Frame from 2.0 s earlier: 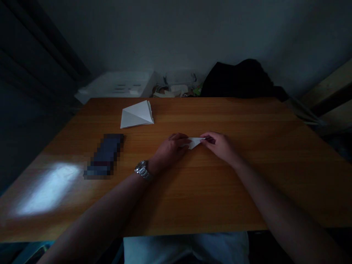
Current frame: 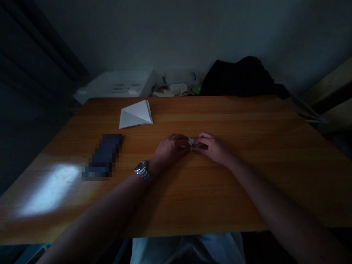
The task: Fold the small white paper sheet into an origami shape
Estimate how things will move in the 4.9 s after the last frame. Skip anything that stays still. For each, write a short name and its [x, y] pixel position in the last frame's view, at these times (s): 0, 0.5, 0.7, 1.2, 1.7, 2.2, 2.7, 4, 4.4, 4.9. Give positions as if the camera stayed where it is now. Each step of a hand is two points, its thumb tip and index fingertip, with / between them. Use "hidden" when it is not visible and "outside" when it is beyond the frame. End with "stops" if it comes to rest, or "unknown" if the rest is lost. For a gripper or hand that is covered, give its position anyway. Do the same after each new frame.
right hand: [194, 148]/[193, 149] [194, 144]/[195, 146] [195, 143]/[195, 146] [194, 146]/[194, 147] [194, 145]/[195, 147] [193, 144]/[193, 144] [193, 143]/[194, 144] [194, 144]/[194, 140] stops

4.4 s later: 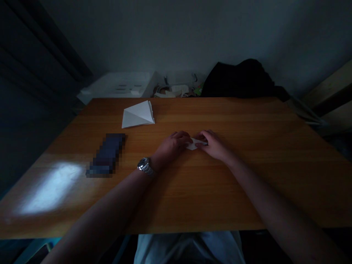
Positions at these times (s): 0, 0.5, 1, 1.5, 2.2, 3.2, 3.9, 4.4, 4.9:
small folded white paper: [193, 144] [192, 140] [191, 139] [190, 149] [189, 149] [186, 149] stops
left hand: [187, 145]/[192, 143] [186, 147]/[190, 143] [185, 150]/[191, 144] [182, 158]/[189, 153] [181, 159]/[188, 158] [176, 152]/[180, 147] stops
right hand: [197, 144]/[196, 139] [198, 142]/[194, 140] [196, 146]/[193, 146] [195, 149]/[188, 146] [197, 151]/[189, 147] [195, 152]/[187, 149] stops

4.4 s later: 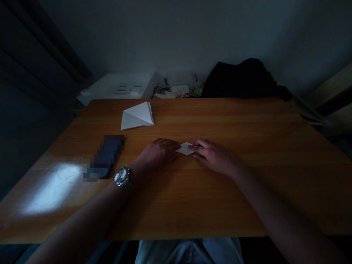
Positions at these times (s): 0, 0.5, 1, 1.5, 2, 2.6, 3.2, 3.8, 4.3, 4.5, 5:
left hand: [177, 154]/[180, 148] [178, 155]/[180, 147] [181, 154]/[185, 145] [184, 155]/[186, 151] [186, 154]/[187, 153] [186, 153]/[187, 151] [187, 153]/[187, 150] [185, 152]/[186, 151] stops
right hand: [195, 156]/[187, 149] [196, 156]/[188, 149] [194, 152]/[189, 151] [192, 154]/[189, 153] [192, 153]/[191, 155] [191, 151]/[190, 152] stops

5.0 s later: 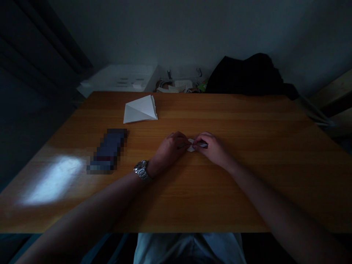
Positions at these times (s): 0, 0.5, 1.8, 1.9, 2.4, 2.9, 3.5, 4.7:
left hand: [188, 147]/[190, 146] [189, 146]/[190, 145] [188, 145]/[190, 145] [188, 146]/[190, 145] [188, 146]/[190, 146] [187, 150]/[195, 145] [193, 160]/[196, 150] [192, 164]/[201, 154]
right hand: [193, 146]/[194, 145] [194, 143]/[195, 144] [196, 145]/[196, 144] [197, 145]/[197, 144] [197, 146]/[196, 145] [198, 145]/[195, 146] [198, 140]/[197, 139] [205, 146]/[197, 144]

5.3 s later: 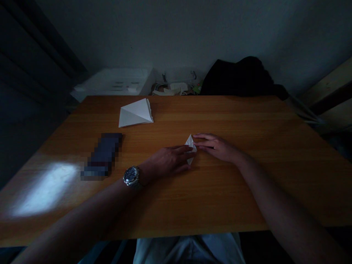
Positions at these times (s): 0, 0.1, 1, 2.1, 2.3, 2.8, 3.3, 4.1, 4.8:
left hand: [189, 167]/[197, 155] [190, 168]/[196, 154] [192, 170]/[197, 156] [190, 170]/[197, 155] [190, 170]/[198, 156] [188, 168]/[194, 158] [185, 161]/[189, 156] [185, 156]/[187, 152] [182, 148]/[183, 147]
right hand: [200, 147]/[192, 146] [201, 148]/[192, 146] [201, 148]/[192, 145] [201, 151]/[192, 148] [201, 150]/[192, 149] [202, 149]/[193, 147] [198, 150]/[190, 149] [193, 154]/[190, 151] [194, 147]/[193, 147]

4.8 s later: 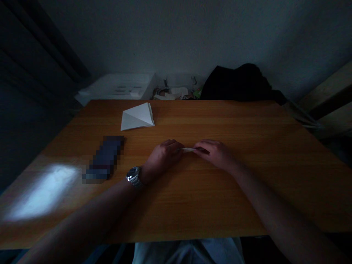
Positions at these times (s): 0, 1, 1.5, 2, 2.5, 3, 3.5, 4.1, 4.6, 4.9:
left hand: [182, 152]/[183, 150] [184, 158]/[187, 154] [184, 155]/[186, 152] [186, 154]/[185, 153] [183, 150]/[184, 151] [182, 150]/[184, 150] [183, 155]/[186, 153] [179, 158]/[185, 152] stops

